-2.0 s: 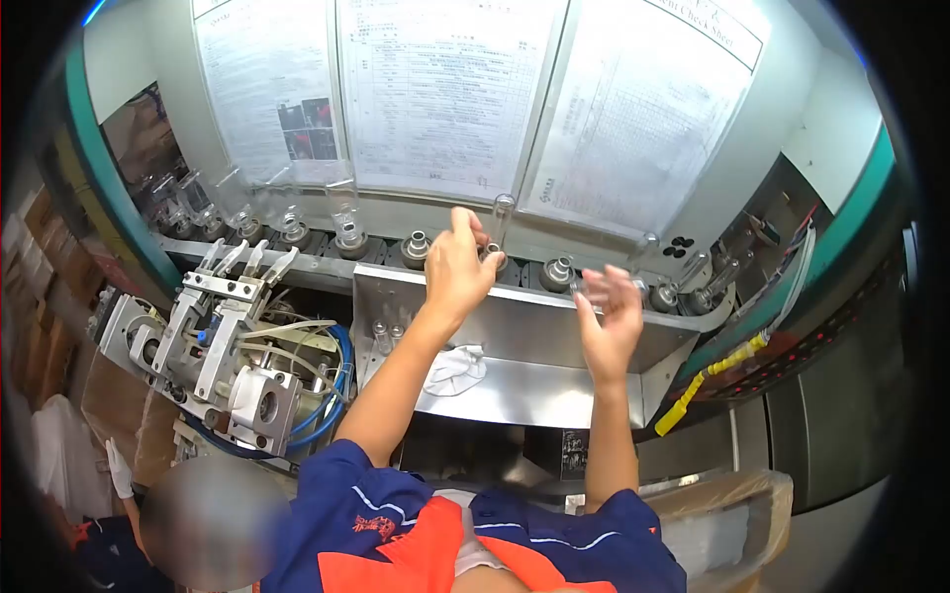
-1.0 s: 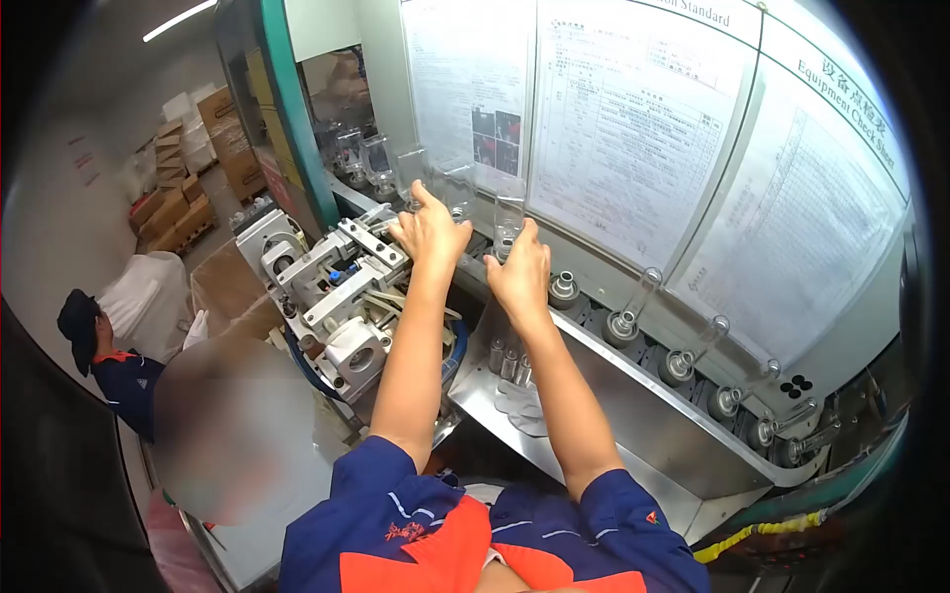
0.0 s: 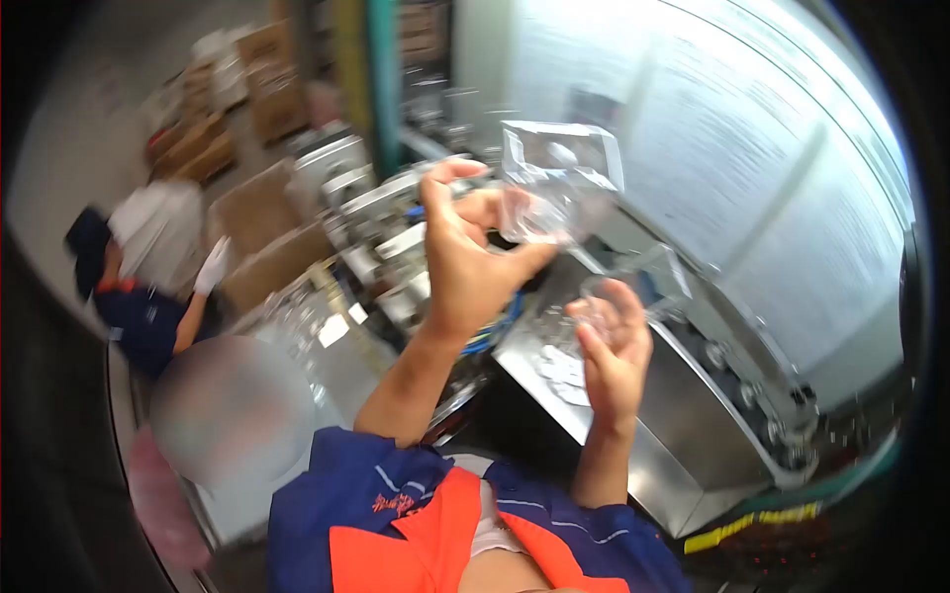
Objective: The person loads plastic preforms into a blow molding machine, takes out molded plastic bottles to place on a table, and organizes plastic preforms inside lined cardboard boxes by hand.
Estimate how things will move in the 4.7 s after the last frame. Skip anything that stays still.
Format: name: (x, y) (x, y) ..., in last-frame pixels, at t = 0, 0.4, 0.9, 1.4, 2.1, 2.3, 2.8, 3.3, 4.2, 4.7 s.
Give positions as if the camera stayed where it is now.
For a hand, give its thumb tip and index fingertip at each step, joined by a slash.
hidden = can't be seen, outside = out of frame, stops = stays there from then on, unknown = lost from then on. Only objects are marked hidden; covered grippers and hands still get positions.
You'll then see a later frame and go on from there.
clear square plastic bottle: (558, 181) (195, 360) (210, 376) (226, 336) (211, 326) (211, 326) (211, 326) hidden hidden hidden
clear square plastic bottle: (641, 286) (299, 394) (345, 374) (310, 367) (317, 369) (311, 359) (296, 337) hidden hidden hidden
clear square plastic bottle: hidden (300, 390) (300, 390) (300, 390) (300, 390) (294, 384) (273, 360) hidden hidden hidden
clear square plastic bottle: hidden hidden (291, 381) (291, 381) (291, 381) (290, 370) (286, 352) hidden hidden hidden
left hand: (556, 234)/(485, 169) (226, 391)/(204, 389) (229, 375)/(228, 368) (254, 343)/(256, 334) (267, 401)/(284, 401) (261, 391)/(281, 391) (262, 375)/(276, 375) (351, 415)/(356, 419) (403, 466)/(411, 464) (536, 590)/(542, 590)
right hand: (578, 330)/(607, 279) (309, 436)/(306, 402) (324, 378)/(320, 374) (307, 363)/(298, 359) (327, 403)/(309, 403) (317, 392)/(298, 386) (305, 379)/(298, 374) (130, 321)/(135, 320) outside outside

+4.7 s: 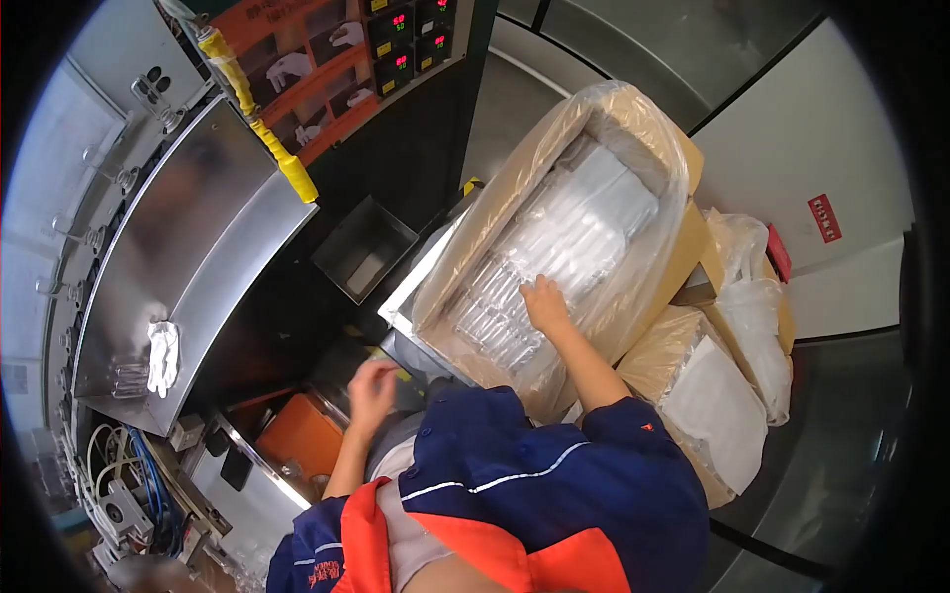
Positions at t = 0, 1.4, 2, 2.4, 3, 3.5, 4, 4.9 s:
left hand: (390, 372)/(390, 365) (509, 277)/(500, 280) (510, 346)/(506, 341) (513, 312)/(497, 307) (505, 333)/(503, 329) (509, 301)/(496, 298) (521, 311)/(512, 307) (523, 303)/(509, 302)
right hand: (533, 301)/(529, 292) (503, 332)/(506, 333) (527, 333)/(533, 316) (538, 324)/(544, 317) (511, 296)/(508, 281) (509, 314)/(530, 313) (511, 327)/(528, 326) (582, 290)/(584, 287)

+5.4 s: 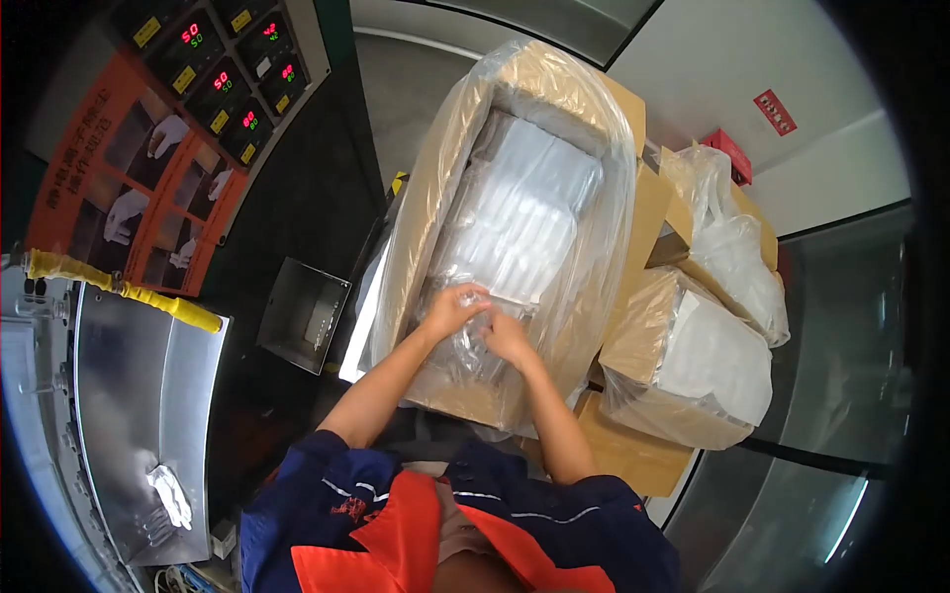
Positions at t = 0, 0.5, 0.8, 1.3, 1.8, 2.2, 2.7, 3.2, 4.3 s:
clear plastic wrap: (490, 294) (498, 262) (500, 260) (493, 262) (481, 266) (487, 280) (472, 295) (463, 298) (507, 300)
left hand: (486, 300)/(484, 297) (484, 306)/(466, 314) (477, 294)/(460, 301) (478, 306)/(474, 306) (467, 296)/(458, 284) (464, 314)/(470, 304) (462, 309)/(445, 305) (454, 327)/(446, 327) (521, 285)/(522, 276)
right hand: (482, 329)/(486, 316) (571, 190)/(575, 182) (574, 200)/(578, 198) (492, 239)/(495, 214) (491, 270)/(501, 260) (456, 267)/(452, 241) (480, 309)/(487, 294) (439, 303)/(430, 294) (500, 307)/(500, 299)

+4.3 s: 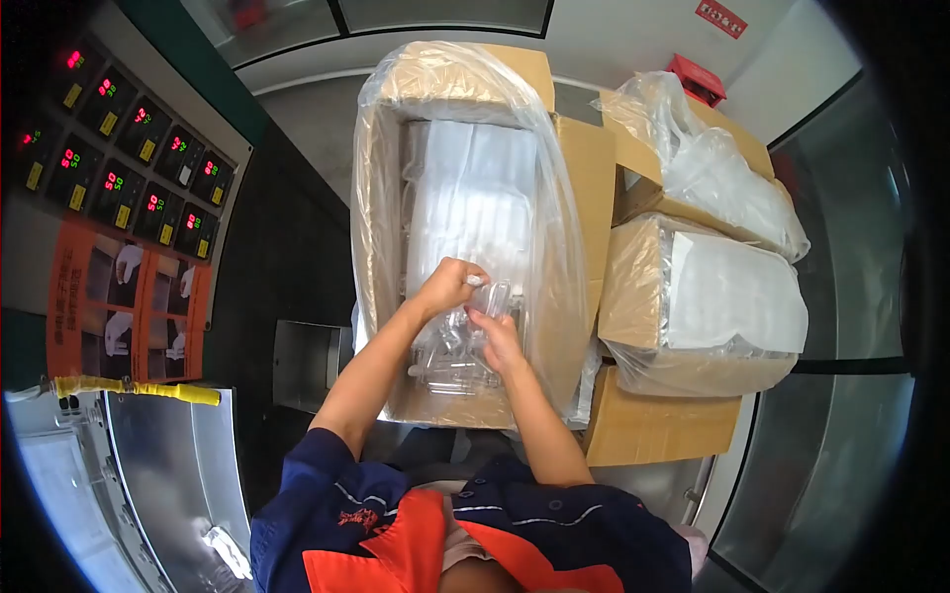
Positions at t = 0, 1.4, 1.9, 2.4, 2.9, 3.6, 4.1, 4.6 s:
clear plastic wrap: (478, 304) (448, 294) (500, 266) (580, 365) (562, 361) hidden hidden hidden
clear plastic preform: hidden hidden hidden hidden hidden (469, 296) (429, 314) (252, 368)
clear plastic preform: hidden hidden hidden hidden hidden hidden (467, 293) (380, 313)
left hand: (486, 285)/(487, 275) (467, 280)/(467, 255) (504, 211)/(499, 218) (584, 357)/(584, 341) (573, 368)/(579, 336) (484, 310)/(460, 310) (443, 322)/(433, 327) (256, 388)/(264, 378)
right hand: (472, 313)/(472, 304) (446, 293)/(462, 270) (472, 333)/(499, 299) (558, 385)/(600, 337) (542, 348)/(547, 335) (590, 373)/(589, 361) (469, 311)/(483, 282) (393, 335)/(390, 320)

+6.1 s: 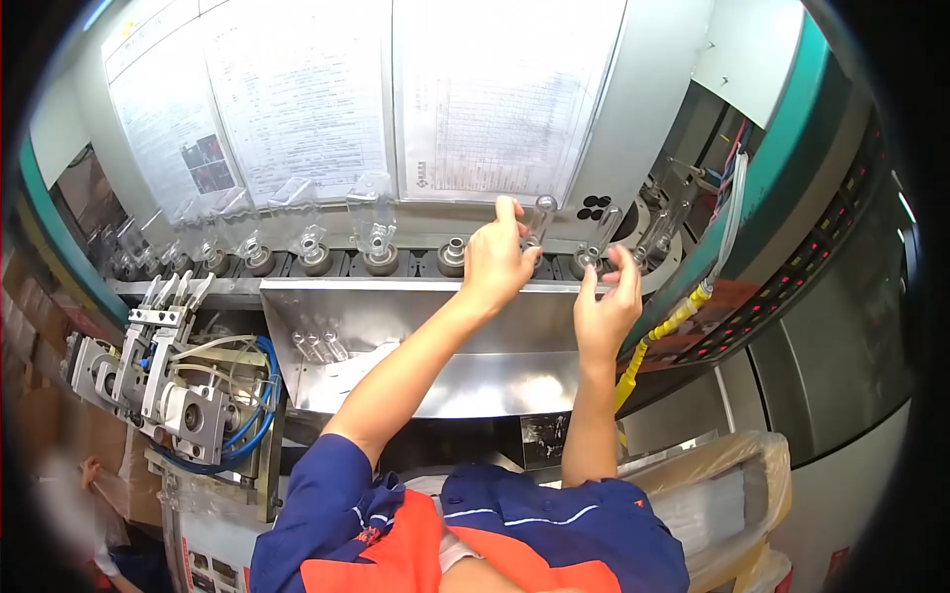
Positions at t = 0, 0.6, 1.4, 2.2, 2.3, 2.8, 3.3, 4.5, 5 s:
clear plastic preform: (604, 237) (534, 224) hidden hidden hidden hidden hidden hidden hidden
clear square plastic bottle: (300, 215) (300, 215) (297, 299) (193, 552) (189, 544) (186, 530) hidden hidden hidden
clear square plastic bottle: (373, 216) (373, 216) (378, 172) (205, 536) (203, 531) (187, 521) hidden hidden hidden
clear square plastic bottle: hidden hidden hidden hidden hidden hidden (124, 279) (145, 210) (120, 539)
clear square plastic bottle: hidden hidden hidden hidden hidden hidden (214, 242) (224, 270) (199, 576)
left hand: (539, 251)/(514, 215) (286, 275)/(249, 266) (305, 361)/(244, 342) (192, 556)/(187, 544) (187, 549)/(184, 537) (187, 535)/(182, 524) (106, 375)/(97, 361) (181, 230)/(148, 215) (153, 554)/(134, 557)
right hand: (591, 273)/(619, 248) (402, 264)/(418, 225) (363, 236)/(383, 189) (210, 536)/(204, 535) (209, 529)/(204, 531) (201, 537)/(191, 530) (243, 288)/(246, 266) (259, 276)/(256, 239) (215, 553)/(195, 546)

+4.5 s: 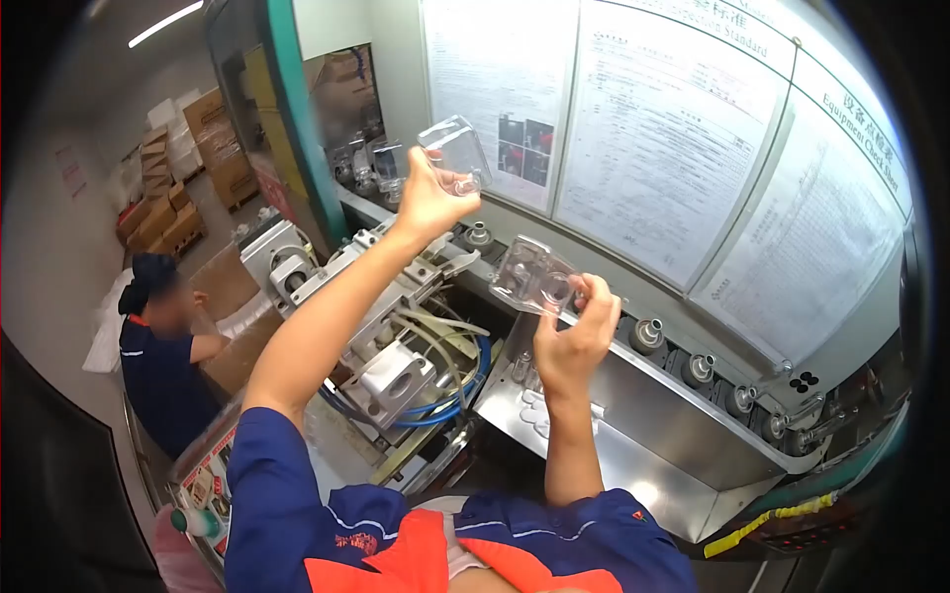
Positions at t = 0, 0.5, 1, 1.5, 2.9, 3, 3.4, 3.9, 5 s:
clear square plastic bottle: (456, 156) (200, 413) (245, 459) (250, 425) hidden hidden hidden hidden hidden
clear square plastic bottle: (534, 279) (271, 496) (303, 430) (293, 424) hidden hidden hidden hidden hidden
clear plastic preform: hidden hidden hidden hidden outside outside outside (658, 565) (666, 305)
clear plastic preform: hidden hidden hidden hidden outside outside outside (695, 575) (733, 353)
left hand: (472, 195)/(437, 156) (223, 438)/(198, 426) (251, 461)/(254, 453) (256, 437)/(257, 427) outside outside outside (648, 554)/(645, 557) (661, 331)/(653, 298)
right hand: (557, 301)/(586, 273) (310, 492)/(294, 476) (307, 422)/(301, 417) (298, 433)/(300, 431) outside outside outside (680, 580)/(683, 573) (708, 407)/(741, 389)

